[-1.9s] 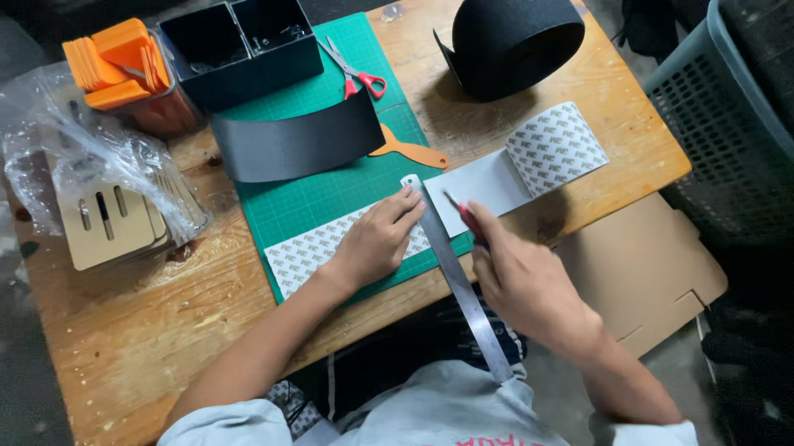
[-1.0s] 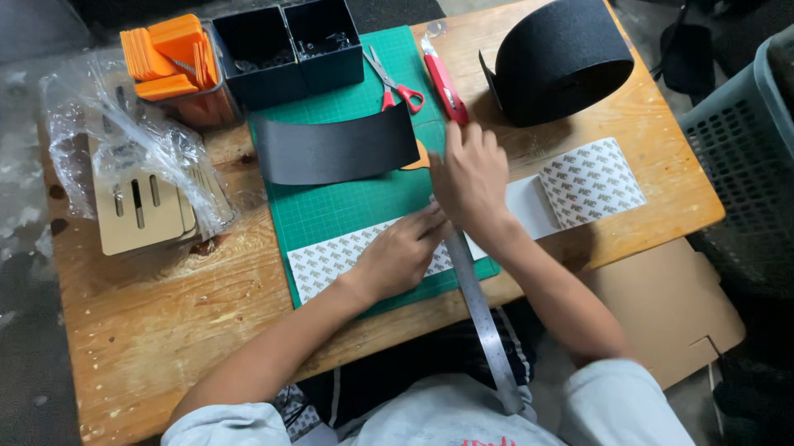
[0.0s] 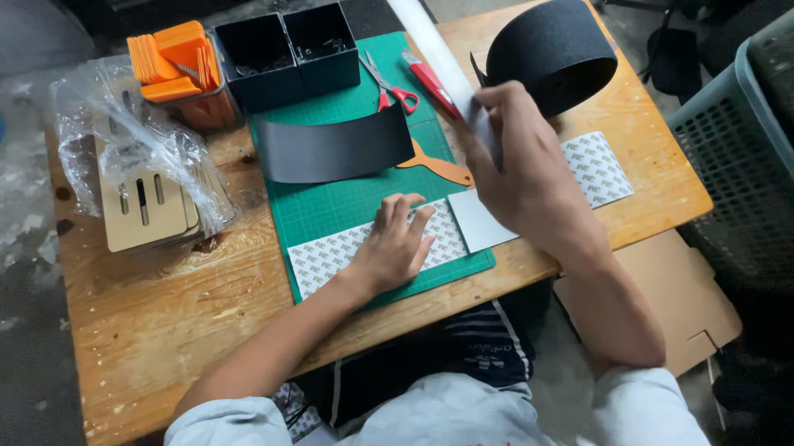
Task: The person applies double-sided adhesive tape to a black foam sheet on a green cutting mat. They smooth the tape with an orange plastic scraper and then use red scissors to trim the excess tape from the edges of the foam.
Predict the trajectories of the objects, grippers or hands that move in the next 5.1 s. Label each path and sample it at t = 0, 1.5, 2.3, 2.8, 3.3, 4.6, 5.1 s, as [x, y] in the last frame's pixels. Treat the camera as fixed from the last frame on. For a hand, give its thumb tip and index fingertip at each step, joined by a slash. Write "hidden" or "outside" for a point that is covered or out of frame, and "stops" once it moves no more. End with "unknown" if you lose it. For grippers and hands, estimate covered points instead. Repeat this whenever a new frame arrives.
steel ruler: [444, 68] [422, 96] stops
roll of patterned double-sided tape: [593, 171] [560, 175] [516, 101] [480, 4] hidden [478, 35] [478, 35]
strip of double-sided tape with patterned backing: [360, 251] [360, 251] [360, 251] [360, 251] [360, 251] [350, 278] [357, 281]
left hand: [430, 238]/[432, 213] [432, 235]/[436, 214] [430, 236]/[432, 217] [430, 233]/[431, 209] [432, 233]/[431, 198] [438, 247]/[437, 234] [436, 247]/[438, 234]
right hand: [466, 142]/[478, 99] [534, 200]/[596, 166] [504, 116]/[542, 71] outside unknown

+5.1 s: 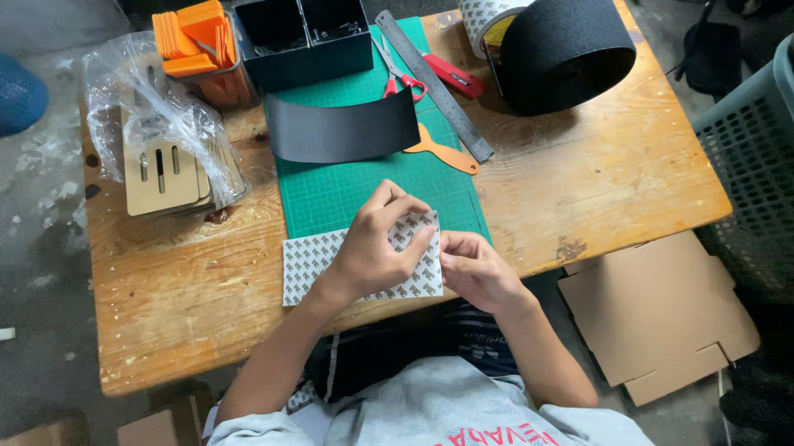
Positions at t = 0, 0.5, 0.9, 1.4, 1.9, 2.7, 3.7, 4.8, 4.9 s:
strip of double-sided tape with patterned backing: [354, 260] [354, 261] [351, 255] [350, 271] [340, 251] [317, 261] [202, 286] [295, 252] [299, 252]
black foam sheet: [344, 130] [344, 130] [344, 130] [344, 130] [344, 130] [344, 130] [397, 223] [427, 243] [429, 241]
left hand: [428, 229]/[431, 217] [427, 229]/[427, 212] [437, 266]/[415, 274] [386, 266]/[376, 274] [153, 289]/[146, 297] [310, 279]/[316, 261] [241, 245]/[297, 220] [285, 254]/[290, 246] [291, 258]/[296, 248]
right hand: [438, 257]/[433, 260] [434, 257]/[427, 260] [432, 257]/[430, 262] [452, 261]/[455, 264] [522, 224]/[524, 230] [493, 170]/[497, 165] [521, 215]/[499, 200] [494, 216]/[493, 215] [492, 215]/[493, 212]

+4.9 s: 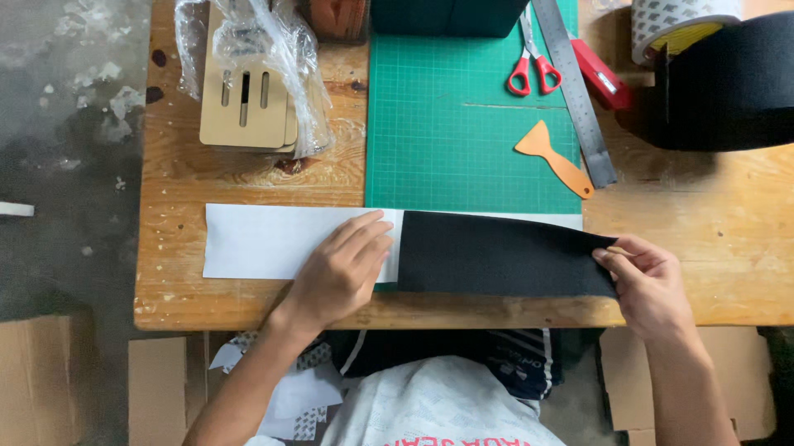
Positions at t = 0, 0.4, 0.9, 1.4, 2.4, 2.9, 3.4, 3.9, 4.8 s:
black foam sheet: [505, 254] [498, 256] [492, 250] [491, 250] [491, 248] [492, 243] [491, 240] [492, 242] [486, 252]
left hand: [381, 250]/[389, 240] [373, 241]/[390, 230] [366, 244]/[395, 227] [367, 242]/[396, 225] [383, 237]/[407, 221] [381, 239]/[411, 220] [386, 239]/[412, 222] [387, 240]/[413, 223] [384, 250]/[412, 229]
right hand: [598, 254]/[601, 252] [588, 248]/[591, 253] [583, 247]/[585, 252] [580, 248]/[582, 249] [579, 243]/[593, 261] [579, 240]/[589, 254] [577, 240]/[585, 251] [577, 239]/[588, 250] [570, 236]/[589, 248]

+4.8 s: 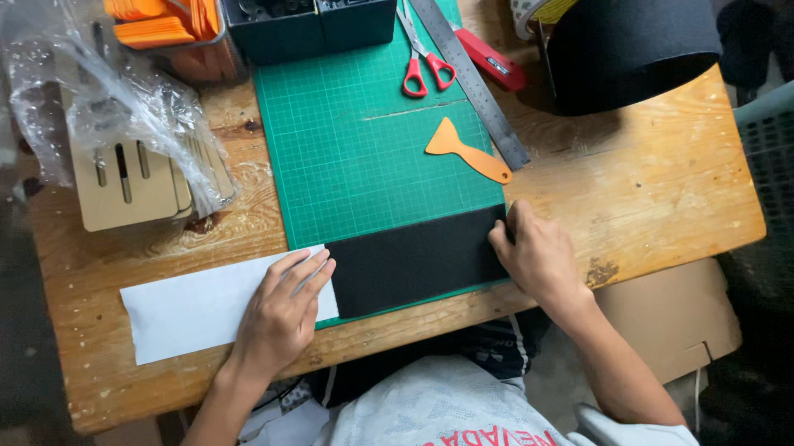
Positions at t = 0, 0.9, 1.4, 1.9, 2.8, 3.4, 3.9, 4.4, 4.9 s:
strip of double-sided tape with patterned backing: [323, 285] [340, 328] [331, 245] [328, 246] [317, 238] [311, 246] [285, 253] [302, 253] [308, 248]
black foam sheet: [418, 261] [435, 303] [434, 212] [435, 212] [436, 211] [359, 211] [373, 212] [387, 213] [415, 210]
orange plastic scraper: [466, 151] [466, 151] [466, 151] [451, 144] [502, 230] [402, 222] [298, 234] [463, 243] [497, 246]
left hand: [311, 289]/[333, 262] [323, 381]/[333, 338] [193, 283]/[202, 226] [494, 339]/[496, 293] [548, 337]/[517, 277] [533, 337]/[510, 271] [525, 337]/[507, 278] [533, 327]/[527, 276] [535, 337]/[525, 286]
right hand: [498, 224]/[518, 231] [514, 323]/[491, 285] [502, 250]/[496, 227] [466, 161]/[487, 156] [511, 243]/[507, 244] [405, 231]/[399, 237] [300, 225]/[302, 236] [468, 254]/[462, 249] [510, 261]/[509, 259]

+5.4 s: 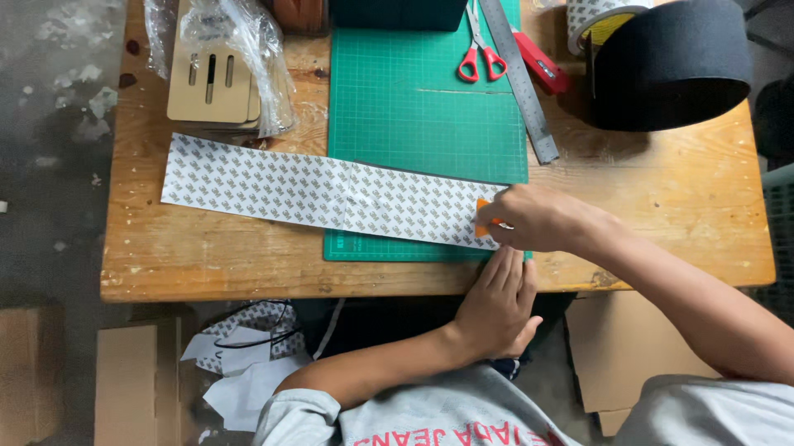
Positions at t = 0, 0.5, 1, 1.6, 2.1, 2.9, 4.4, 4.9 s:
strip of double-sided tape with patterned backing: [341, 195] [338, 198] [334, 197] [342, 200] [341, 197] [339, 197] [333, 196] [315, 200]
black foam sheet: [428, 175] [497, 184] [483, 181] [407, 174] [439, 177] [438, 178] [389, 170] [422, 179]
orange plastic scraper: [485, 218] [388, 209] [343, 209] [448, 206] [498, 241] [444, 235] [391, 207] [308, 198]
left hand: [536, 321]/[532, 262] [529, 328]/[521, 272] [522, 327]/[520, 275] [527, 315]/[536, 264] [532, 327]/[548, 275] [524, 317]/[530, 274] [520, 291]/[489, 232] [516, 291]/[484, 247]
right hand: [493, 228]/[482, 234] [401, 217]/[395, 227] [357, 204]/[352, 219] [457, 215]/[446, 195] [507, 256]/[504, 254] [458, 249]/[459, 248] [401, 219]/[402, 219] [324, 213]/[322, 210]

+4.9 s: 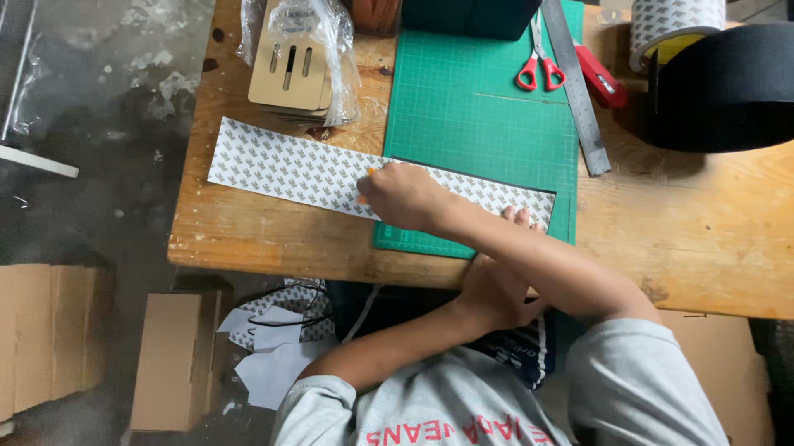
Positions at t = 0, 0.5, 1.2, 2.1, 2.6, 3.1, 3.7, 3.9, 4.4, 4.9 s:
strip of double-sided tape with patterned backing: [372, 188] [399, 184] [391, 185] [535, 234] [581, 247] [568, 230] [573, 250] [592, 232] [581, 223] [586, 231]
black foam sheet: [478, 178] [497, 184] [494, 172] [476, 152] [475, 198] [466, 197] [471, 205] [466, 200] [475, 205] [434, 179]
orange plastic scraper: [367, 186] [466, 228] [571, 256] [540, 167] [511, 187] [465, 152] [473, 164] [495, 193] [435, 160] [456, 183]
left hand: [563, 295]/[532, 250] [451, 233]/[454, 194] [463, 226]/[454, 183] [546, 271]/[524, 214] [562, 297]/[547, 228] [554, 299]/[536, 224] [548, 295]/[538, 229] [546, 298]/[537, 231] [545, 298]/[530, 227] [538, 294]/[528, 240]
right hand: [376, 203]/[373, 200] [468, 239]/[467, 232] [575, 276]/[568, 265] [535, 188]/[529, 173] [512, 204]/[505, 205] [469, 151]/[461, 160] [474, 168]/[474, 167] [496, 206]/[492, 207] [435, 163]/[435, 165] [459, 194]/[453, 193]

